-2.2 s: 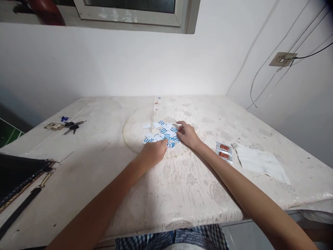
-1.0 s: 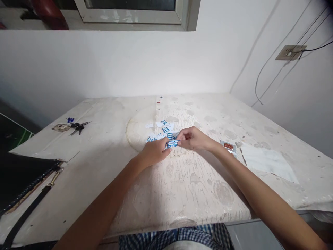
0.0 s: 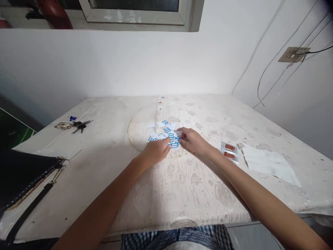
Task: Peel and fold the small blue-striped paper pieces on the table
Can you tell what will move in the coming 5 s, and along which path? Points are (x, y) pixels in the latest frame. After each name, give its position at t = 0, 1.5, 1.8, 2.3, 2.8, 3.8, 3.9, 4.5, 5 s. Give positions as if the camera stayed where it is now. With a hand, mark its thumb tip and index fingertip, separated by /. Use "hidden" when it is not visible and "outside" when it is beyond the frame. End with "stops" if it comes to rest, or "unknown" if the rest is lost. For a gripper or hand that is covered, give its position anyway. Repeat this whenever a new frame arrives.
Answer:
blue-striped paper piece: (176, 137) (181, 134) (180, 133) (173, 145) hidden hidden hidden hidden hidden
left hand: (170, 146)/(169, 145) (170, 145)/(168, 146) (170, 145)/(169, 146) (174, 151)/(169, 148) (170, 145)/(168, 147) (173, 150)/(169, 147) (172, 148)/(170, 147) stops
right hand: (181, 140)/(176, 132) (188, 131)/(183, 121) (188, 131)/(183, 120) (183, 147)/(171, 138) (182, 143)/(178, 132) (178, 146)/(179, 146) (176, 146)/(177, 146) (176, 138)/(174, 133) (179, 135)/(174, 127)

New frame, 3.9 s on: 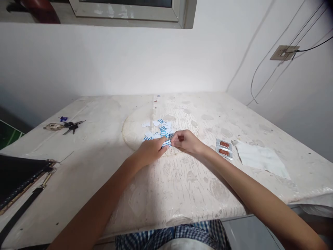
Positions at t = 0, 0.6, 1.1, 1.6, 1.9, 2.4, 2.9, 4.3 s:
blue-striped paper piece: (163, 132) (163, 132) (165, 132) (174, 131) (176, 134) (179, 131) (166, 144) hidden
right hand: (172, 145)/(173, 145) (172, 137)/(170, 132) (174, 134)/(169, 126) (182, 131)/(174, 130) (184, 132)/(176, 132) (187, 129)/(175, 129) (175, 146)/(164, 141) (176, 135)/(174, 130)

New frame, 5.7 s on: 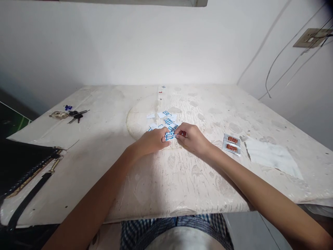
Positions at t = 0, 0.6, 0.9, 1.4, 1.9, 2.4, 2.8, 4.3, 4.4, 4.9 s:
blue-striped paper piece: hidden (179, 131) (178, 129) (178, 125) (179, 129) (179, 129) (182, 125) (170, 135) hidden hidden
right hand: (179, 136)/(175, 136) (181, 136)/(178, 132) (182, 132)/(184, 133) (187, 124)/(180, 124) (188, 127)/(179, 123) (183, 134)/(177, 124) (184, 128)/(178, 122) (176, 135)/(170, 136) (176, 135)/(170, 137) (175, 136)/(168, 132)

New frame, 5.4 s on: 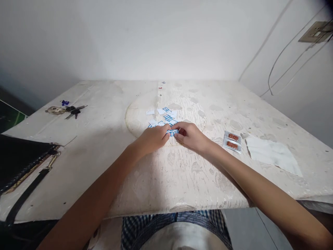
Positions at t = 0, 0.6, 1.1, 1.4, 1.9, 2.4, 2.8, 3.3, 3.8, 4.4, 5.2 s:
stack of blue-striped paper pieces: (173, 133) (172, 132) (172, 132) (172, 133) (172, 133) (170, 133) (170, 133) (170, 133) (169, 133) (170, 131) (195, 111)
left hand: (169, 134)/(168, 134) (168, 133)/(169, 133) (169, 133)/(169, 134) (169, 133)/(168, 137) (168, 132)/(167, 138) (166, 130)/(166, 139) (169, 129)/(167, 137) (167, 130)/(168, 135) (165, 131)/(170, 131) (169, 131)/(165, 136) (165, 123)/(165, 124)
right hand: (177, 135)/(171, 131) (176, 134)/(171, 132) (177, 134)/(170, 132) (178, 134)/(171, 132) (178, 134)/(172, 134) (178, 134)/(172, 136) (179, 134)/(170, 133) (177, 134)/(170, 134) (178, 135)/(170, 133) (176, 133)/(169, 132) (197, 113)/(195, 110)

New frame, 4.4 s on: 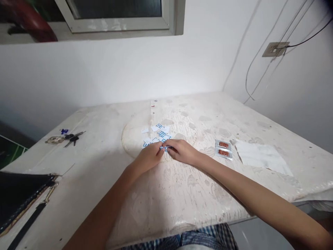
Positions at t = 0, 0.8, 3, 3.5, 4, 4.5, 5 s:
stack of blue-striped paper pieces: (164, 149) (187, 125) stops
blue-striped paper piece: hidden (164, 145) (164, 145) (168, 149) (166, 149) (166, 152) (166, 154)
left hand: (164, 148)/(161, 153) (159, 141)/(160, 141) (219, 231)/(226, 245) (162, 147)/(161, 145) (167, 152)/(164, 148) (169, 155)/(164, 154) (167, 156)/(166, 154)
right hand: (171, 149)/(164, 149) (189, 126)/(187, 124) (171, 146)/(166, 143) (168, 155)/(169, 148) (168, 154)/(169, 149) (173, 155)/(170, 155) (176, 156)/(170, 155)

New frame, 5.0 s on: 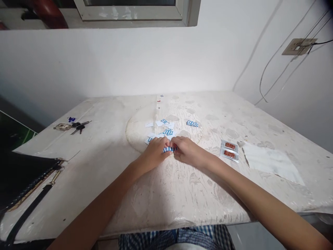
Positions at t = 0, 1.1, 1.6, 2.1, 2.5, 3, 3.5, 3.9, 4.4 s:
blue-striped paper piece: (169, 149) (167, 149) (168, 151) (169, 144) (172, 139) (170, 136) (171, 150) stops
blue-striped paper piece: hidden (173, 145) (175, 142) (177, 139) (175, 140) (173, 136) (173, 150) (174, 149) hidden
left hand: (170, 151)/(169, 149) (167, 153)/(168, 145) (168, 154)/(169, 147) (165, 148)/(170, 142) (165, 141)/(169, 131) (169, 140)/(168, 132) (169, 151)/(171, 152) (169, 150)/(171, 152) (169, 151)/(174, 153)
right hand: (179, 152)/(173, 151) (180, 148)/(171, 145) (182, 142)/(170, 141) (179, 138)/(174, 137) (175, 137)/(179, 140) (174, 136)/(173, 134) (178, 151)/(174, 153) (177, 151)/(175, 152) (183, 143)/(181, 141)

